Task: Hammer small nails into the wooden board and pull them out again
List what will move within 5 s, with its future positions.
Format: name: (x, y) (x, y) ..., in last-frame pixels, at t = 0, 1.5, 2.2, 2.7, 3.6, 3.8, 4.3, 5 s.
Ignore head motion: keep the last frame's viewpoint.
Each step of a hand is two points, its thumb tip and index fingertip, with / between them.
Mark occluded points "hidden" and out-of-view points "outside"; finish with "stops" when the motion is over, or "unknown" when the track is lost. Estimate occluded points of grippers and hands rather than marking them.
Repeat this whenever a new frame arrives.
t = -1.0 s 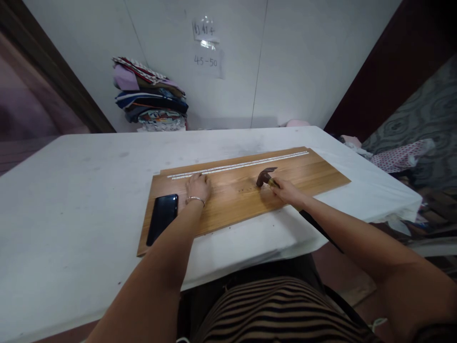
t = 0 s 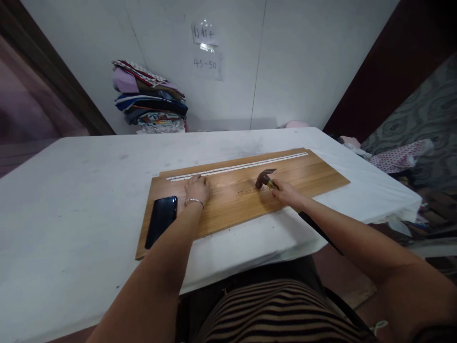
left hand: (206, 181)/(208, 183) (206, 181)/(208, 182) (206, 181)/(208, 182) (206, 176)/(208, 181) (200, 174)/(208, 183) (194, 173)/(207, 183) (196, 198)/(198, 191) (210, 198)/(211, 196)

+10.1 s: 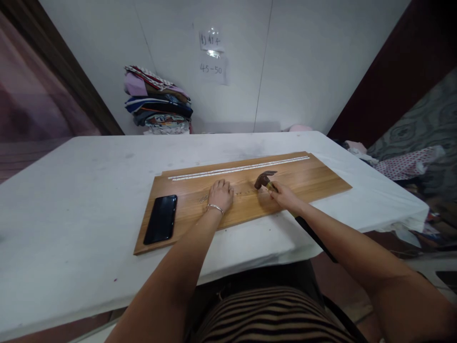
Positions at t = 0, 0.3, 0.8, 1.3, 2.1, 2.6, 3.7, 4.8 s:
claw hammer with yellow and black handle: (270, 187) (270, 187) (270, 187) (270, 186) (269, 187) (268, 187) (270, 187) (247, 199)
left hand: (230, 189)/(230, 188) (230, 188)/(230, 189) (231, 189)/(230, 188) (230, 188)/(230, 188) (230, 189)/(230, 188) (230, 189)/(230, 188) (230, 188)/(230, 188) (253, 165)/(256, 180)
right hand: (269, 192)/(267, 191) (269, 192)/(267, 191) (268, 192)/(266, 191) (269, 191)/(267, 190) (267, 193)/(266, 192) (267, 193)/(266, 192) (268, 192)/(266, 191) (258, 196)/(247, 185)

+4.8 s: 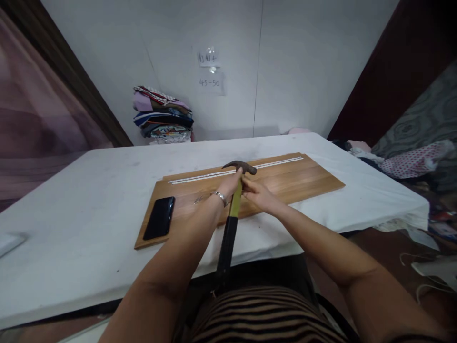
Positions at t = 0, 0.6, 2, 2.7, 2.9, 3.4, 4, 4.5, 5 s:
claw hammer with yellow and black handle: (236, 198) (240, 185) stops
left hand: (242, 167)/(245, 180) (245, 180)/(242, 191) stops
right hand: (245, 194)/(235, 185) (288, 180)/(291, 178) (288, 179)/(291, 179) (288, 179)/(291, 180) (288, 179)/(291, 180) (287, 179)/(291, 178) (280, 176)/(285, 175) stops

